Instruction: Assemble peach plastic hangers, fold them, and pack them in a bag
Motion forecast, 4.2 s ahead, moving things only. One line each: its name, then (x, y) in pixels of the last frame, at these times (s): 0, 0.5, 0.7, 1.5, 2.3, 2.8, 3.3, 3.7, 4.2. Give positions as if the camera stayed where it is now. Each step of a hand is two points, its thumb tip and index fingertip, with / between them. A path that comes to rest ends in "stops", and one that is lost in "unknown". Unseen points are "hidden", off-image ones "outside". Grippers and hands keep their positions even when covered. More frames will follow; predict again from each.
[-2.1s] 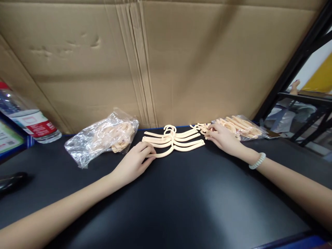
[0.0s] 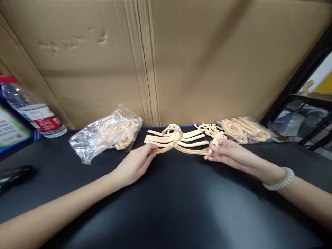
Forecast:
peach plastic folding hanger: (174, 146) (175, 148) (174, 149) (174, 140) (172, 165) (174, 161) (172, 157) stops
small peach hanger end hook: (216, 140) (217, 141) (218, 140) (220, 138) (213, 157) (222, 164) stops
left hand: (154, 153)/(157, 154) (155, 154)/(158, 154) (154, 154)/(157, 155) (155, 154)/(159, 152) (156, 162)/(156, 161) (158, 167)/(157, 170) (149, 148)/(151, 149) (147, 149)/(153, 142) (151, 149)/(155, 145)
right hand: (208, 146)/(209, 150) (209, 149)/(211, 151) (208, 149)/(212, 150) (208, 146)/(212, 145) (210, 150)/(207, 148) (209, 169)/(212, 168) (207, 162)/(209, 160) (210, 148)/(206, 150) (207, 154)/(200, 148)

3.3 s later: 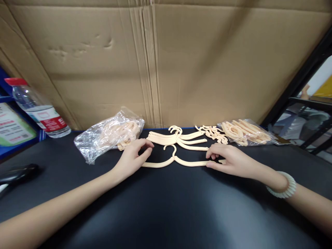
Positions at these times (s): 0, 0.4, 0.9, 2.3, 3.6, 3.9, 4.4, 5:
small peach hanger end hook: hidden hidden hidden hidden (230, 128) (227, 129) (225, 131) (221, 134)
right hand: (207, 164)/(210, 162) (211, 149)/(207, 151) (208, 156)/(201, 150) (220, 140)/(212, 137) (229, 128)/(227, 126) (227, 128)/(228, 125) (228, 129)/(228, 129) (221, 133)/(219, 134)

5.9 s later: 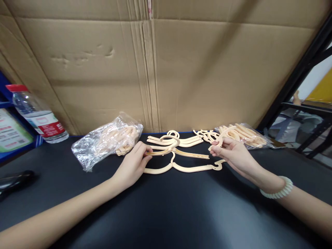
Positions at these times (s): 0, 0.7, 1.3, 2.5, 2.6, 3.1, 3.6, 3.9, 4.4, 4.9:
peach plastic folding hanger: (172, 149) (173, 149) (174, 150) (173, 140) (172, 138) (167, 167) (170, 169) (171, 170) (172, 165) (175, 164)
small peach hanger end hook: (219, 141) (219, 142) (217, 143) (223, 137) (226, 136) (211, 162) (221, 169) (221, 170) (214, 162) (218, 161)
left hand: (149, 154)/(151, 156) (149, 154)/(151, 155) (149, 154)/(151, 155) (152, 156)/(153, 153) (150, 155)/(150, 155) (156, 175)/(153, 173) (157, 176)/(159, 177) (156, 176)/(159, 177) (155, 171)/(161, 172) (155, 171)/(164, 168)
right hand: (211, 147)/(214, 148) (210, 148)/(212, 153) (209, 151)/(214, 153) (214, 144)/(213, 145) (219, 140)/(217, 142) (230, 133)/(227, 140) (211, 171)/(212, 173) (210, 177)/(207, 170) (208, 162)/(208, 164) (212, 162)/(211, 161)

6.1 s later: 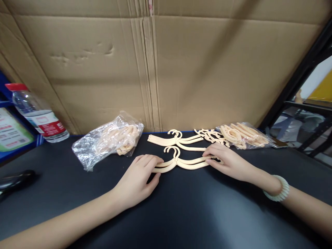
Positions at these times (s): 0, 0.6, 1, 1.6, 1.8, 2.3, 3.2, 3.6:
peach plastic folding hanger: (177, 143) (177, 143) (177, 143) (182, 140) (187, 142) (191, 125) (178, 139) (178, 139)
left hand: (156, 173)/(164, 166) (157, 172)/(164, 166) (157, 173)/(164, 166) (157, 173)/(164, 166) (156, 172)/(164, 166) (155, 167)/(161, 150) (155, 164)/(160, 160) (153, 161)/(156, 164)
right hand: (207, 159)/(204, 160) (209, 156)/(200, 153) (209, 156)/(201, 152) (213, 144)/(210, 144) (215, 140)/(212, 138) (227, 134)/(226, 132) (215, 145)/(215, 141) (228, 139)/(216, 135)

